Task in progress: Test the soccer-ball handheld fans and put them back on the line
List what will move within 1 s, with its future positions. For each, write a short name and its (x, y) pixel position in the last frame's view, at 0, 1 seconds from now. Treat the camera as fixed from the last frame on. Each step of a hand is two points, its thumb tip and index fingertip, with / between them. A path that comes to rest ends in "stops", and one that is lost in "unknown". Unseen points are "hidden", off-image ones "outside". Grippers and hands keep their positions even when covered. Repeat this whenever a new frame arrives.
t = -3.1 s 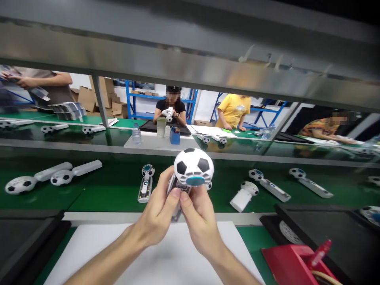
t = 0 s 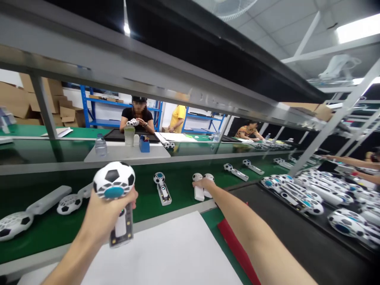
soccer-ball handheld fan: (118, 202) (163, 250)
soccer-ball handheld fan: (198, 187) (204, 259)
soccer-ball handheld fan: (208, 185) (233, 239)
left hand: (141, 189)/(133, 187) (172, 253)/(166, 231)
right hand: (195, 178)/(198, 177) (235, 254)/(237, 226)

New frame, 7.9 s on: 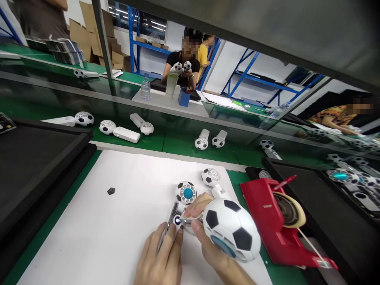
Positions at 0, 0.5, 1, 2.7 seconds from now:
soccer-ball handheld fan: (218, 225) (237, 226) (261, 227) (276, 230)
left hand: (169, 248)/(179, 231) (169, 249)/(179, 234) (168, 243)/(179, 214) (170, 247)/(181, 216)

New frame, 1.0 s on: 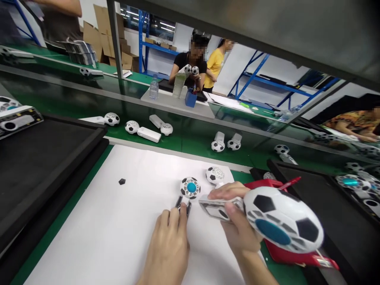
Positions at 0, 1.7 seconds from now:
soccer-ball handheld fan: (258, 215) (271, 216)

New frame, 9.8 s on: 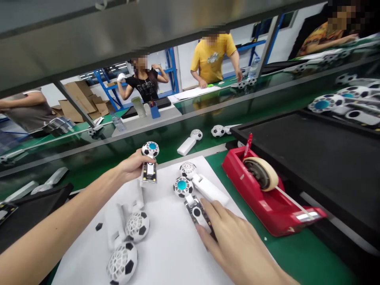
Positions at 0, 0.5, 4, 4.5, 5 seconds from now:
soccer-ball handheld fan: (194, 206) (177, 192) stops
soccer-ball handheld fan: (150, 162) (161, 140) (232, 121) (164, 131) outside
soccer-ball handheld fan: (189, 142) (189, 142) (253, 119) (212, 141) (162, 168)
left hand: (158, 161)/(151, 149) (166, 140)/(161, 129) (228, 127)/(225, 129) unknown
right hand: (204, 222)/(200, 202) (237, 204)/(230, 192) (254, 105)/(257, 105) unknown

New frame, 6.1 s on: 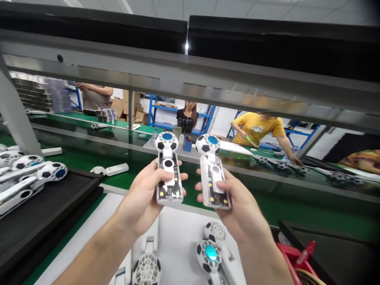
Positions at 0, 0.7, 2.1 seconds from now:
soccer-ball handheld fan: (169, 168) (179, 167) (187, 169)
soccer-ball handheld fan: (212, 171) (217, 171) (228, 172)
left hand: (175, 173)/(176, 160) (188, 182)/(188, 159) (197, 190)/(192, 161)
right hand: (212, 182)/(204, 167) (212, 189)/(211, 164) (223, 186)/(224, 158)

